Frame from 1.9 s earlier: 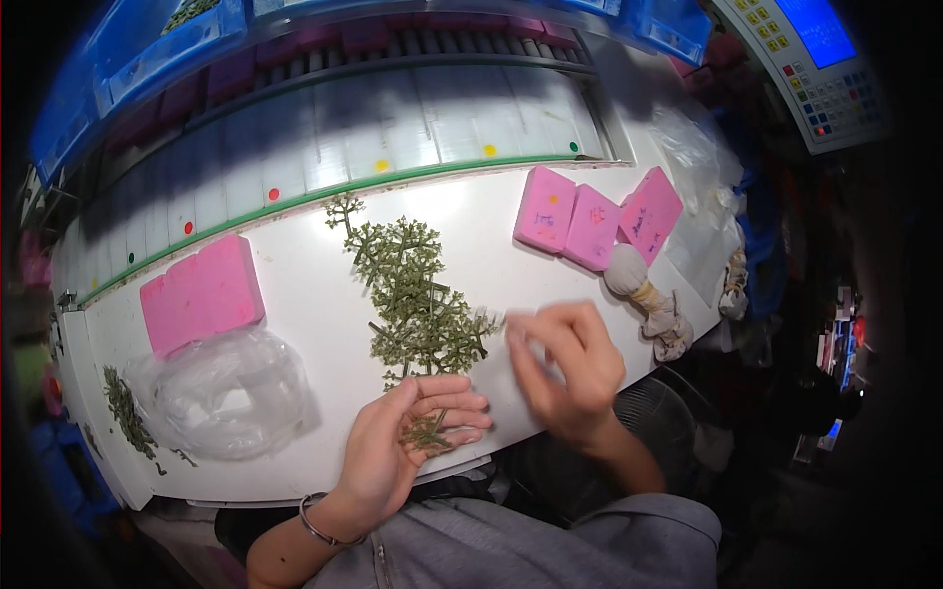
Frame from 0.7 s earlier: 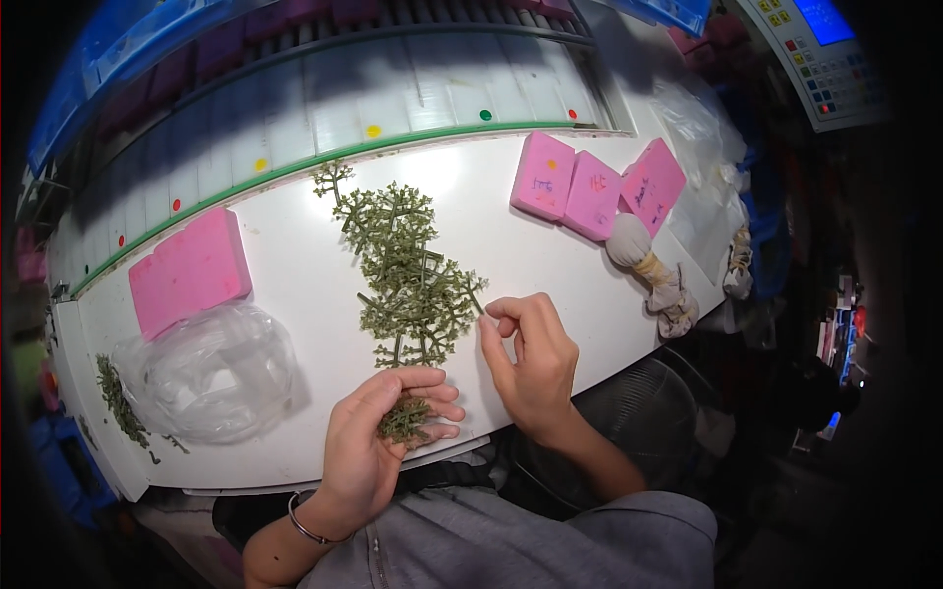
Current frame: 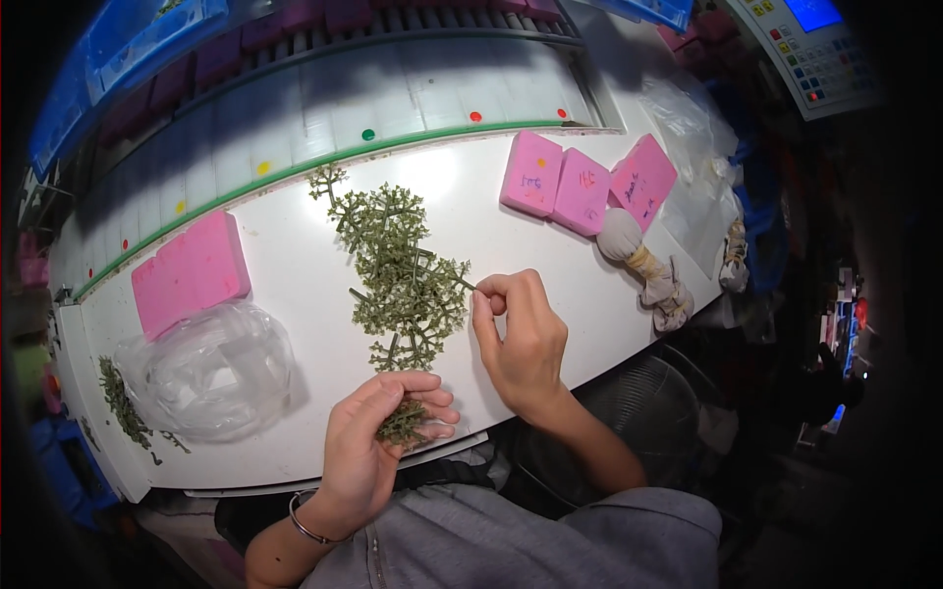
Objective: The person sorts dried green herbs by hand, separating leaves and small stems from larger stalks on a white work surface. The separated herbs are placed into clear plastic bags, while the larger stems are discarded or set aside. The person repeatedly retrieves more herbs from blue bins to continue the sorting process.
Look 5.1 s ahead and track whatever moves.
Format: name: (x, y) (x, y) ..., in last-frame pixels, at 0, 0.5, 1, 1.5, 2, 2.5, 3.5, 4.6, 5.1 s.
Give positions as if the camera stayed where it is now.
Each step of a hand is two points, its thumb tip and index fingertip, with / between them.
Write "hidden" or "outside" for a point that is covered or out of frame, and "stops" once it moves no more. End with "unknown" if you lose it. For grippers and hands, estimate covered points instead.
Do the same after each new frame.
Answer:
bunch of green sprigs: (402, 423) (398, 427) (413, 415) (406, 423) (405, 426) (403, 430) (355, 448) (352, 441) (340, 437)
green branched sprig: (455, 275) (488, 273) hidden hidden hidden hidden hidden hidden hidden
green branched sprig: hidden (463, 305) (463, 305) (450, 326) (468, 331) (433, 410) hidden hidden hidden
right hand: (483, 298)/(488, 291) (513, 287)/(522, 283) (494, 357)/(492, 339) (478, 325)/(475, 313) (498, 337)/(502, 329) (470, 403)/(470, 394) (401, 366)/(405, 357) (399, 448)/(397, 425) (420, 408)/(417, 386)

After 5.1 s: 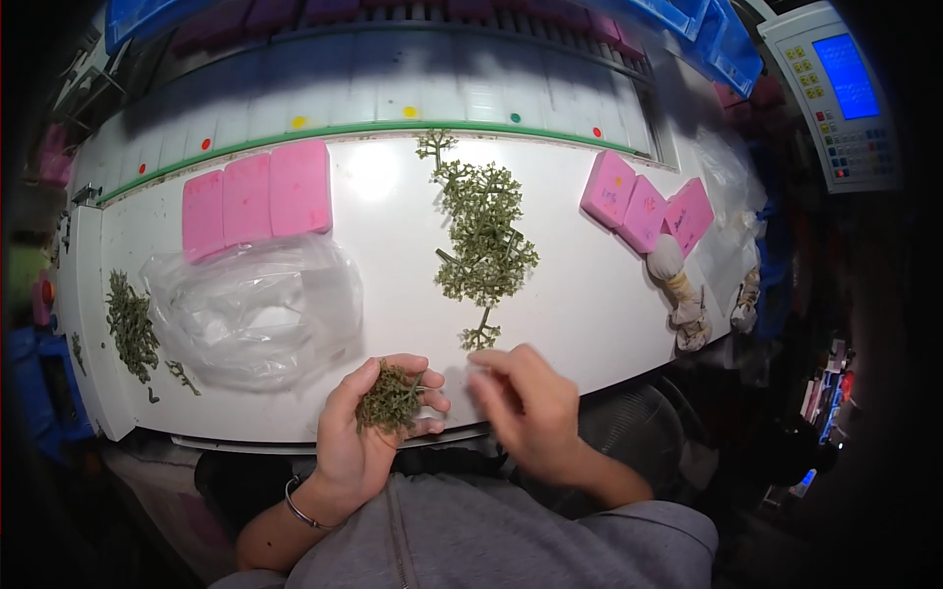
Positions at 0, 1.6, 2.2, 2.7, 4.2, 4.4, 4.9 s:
bunch of green sprigs: (390, 399) (412, 389) (402, 388) (394, 388) (271, 317) stops
green branched sprig: hidden hidden hidden (456, 308) (456, 307) (444, 310) (423, 314)
left hand: (365, 362)/(421, 363) (390, 354)/(443, 352) (375, 350)/(426, 349) (367, 353)/(420, 351) (216, 322)/(223, 263) (249, 369)/(255, 318) (371, 394)/(395, 374)
right hand: (476, 380)/(481, 357) (438, 258)/(459, 253) (437, 283)/(459, 277) (494, 277)/(492, 277) (497, 311)/(486, 296) (467, 312)/(462, 297) (462, 321)/(453, 311)

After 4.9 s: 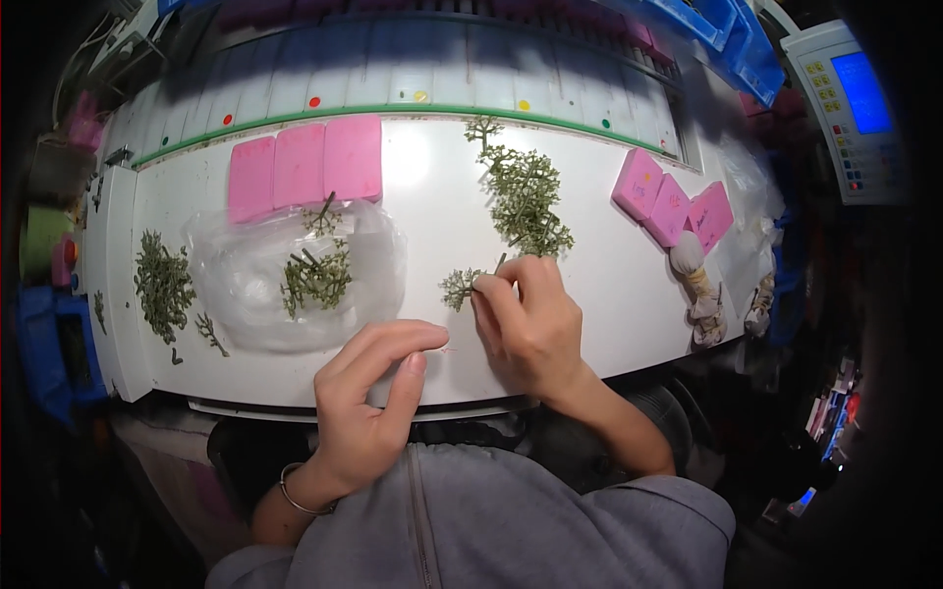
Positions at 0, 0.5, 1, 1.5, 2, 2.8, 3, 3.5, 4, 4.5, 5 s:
green branched sprig: (460, 287) (465, 344) hidden hidden hidden hidden hidden hidden hidden hidden hidden
green branched sprig: hidden (496, 279) (486, 284) (507, 300) hidden hidden hidden hidden hidden hidden hidden
left hand: (409, 355)/(434, 339) (417, 307)/(475, 319) (419, 325)/(460, 339) (430, 317)/(468, 334) (437, 299)/(484, 317) (431, 307)/(476, 324) (431, 307)/(477, 324) (437, 308)/(480, 324) (435, 304)/(480, 321) (427, 303)/(477, 323) (421, 304)/(464, 309)
right hand: (495, 296)/(489, 285) (487, 349)/(477, 347) (524, 290)/(517, 273) (531, 313)/(540, 309) (558, 241)/(565, 221) (526, 280)/(532, 264) (522, 284)/(529, 272) (520, 281)/(525, 271) (529, 309)/(524, 304) (524, 289)/(526, 273) (512, 296)/(518, 283)

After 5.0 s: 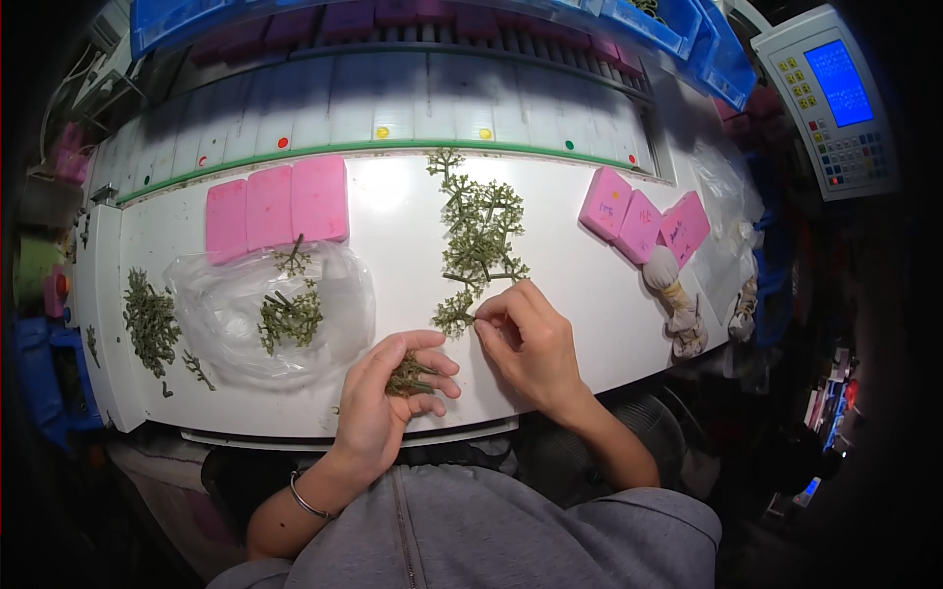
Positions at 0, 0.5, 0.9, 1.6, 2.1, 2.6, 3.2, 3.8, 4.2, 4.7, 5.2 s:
green branched sprig: (454, 315) (455, 322) (462, 340) (475, 353) (438, 376) hidden hidden hidden hidden hidden hidden
green branched sprig: hidden hidden (455, 319) (455, 319) (455, 319) (450, 315) (433, 374) hidden hidden hidden hidden
green branched sprig: hidden hidden (513, 272) (513, 272) (513, 272) (513, 272) (513, 272) (515, 287) (521, 296) (497, 333) hidden
left hand: (393, 337)/(436, 339) (413, 322)/(448, 312) (409, 322)/(447, 331) (394, 332)/(440, 332) (400, 335)/(450, 349) unknown
right hand: (484, 324)/(489, 311) (472, 330)/(476, 308) (477, 347)/(477, 332) (508, 356)/(502, 340) (481, 369)/(473, 353) (474, 318)/(480, 312) (471, 358)/(470, 346) (522, 306)/(528, 294) (530, 318)/(545, 308) (504, 355)/(518, 346) (503, 280)/(518, 272)

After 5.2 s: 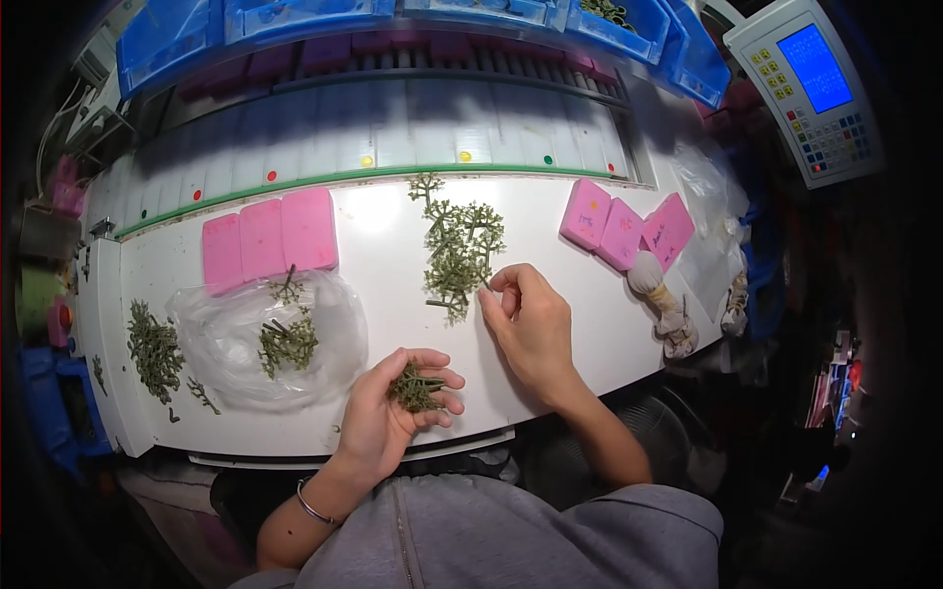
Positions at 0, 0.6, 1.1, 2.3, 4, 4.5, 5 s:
bunch of green sprigs: (414, 389) (418, 391) (422, 392) (417, 394) (412, 391) (385, 403) (348, 420)
green branched sprig: (474, 275) (495, 303) (445, 386) hidden hidden hidden hidden
right hand: (487, 296)/(501, 288) (511, 314)/(511, 310) (484, 374)/(479, 368) (499, 317)/(505, 301) (478, 323)/(487, 315) (489, 323)/(490, 324) (457, 357)/(454, 327)

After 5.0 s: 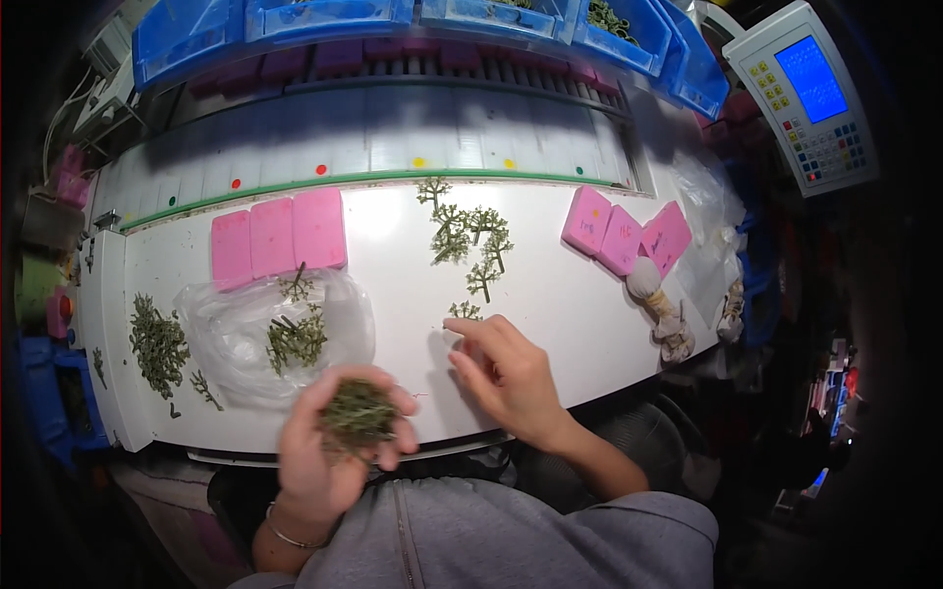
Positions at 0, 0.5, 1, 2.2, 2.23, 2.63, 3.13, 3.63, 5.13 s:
bunch of green sprigs: (357, 415) (252, 334) (276, 325) stops
green branched sprig: (482, 278) (482, 278) (482, 278) (455, 341) (449, 357) hidden hidden hidden hidden
left hand: (316, 369)/(378, 375) (218, 328)/(242, 284) (365, 373)/(382, 340) (405, 325)/(450, 331) (405, 324)/(451, 329) (408, 329)/(451, 338) (410, 323)/(459, 331) (412, 330)/(456, 339) (413, 321)/(457, 329)
right hand: (464, 357)/(462, 327) (481, 351)/(495, 344) (478, 342)/(494, 338) (473, 352)/(485, 340) (468, 367)/(478, 352) (503, 279)/(515, 281) (488, 296)/(494, 289) (486, 240)/(498, 237) (494, 264)/(503, 266)

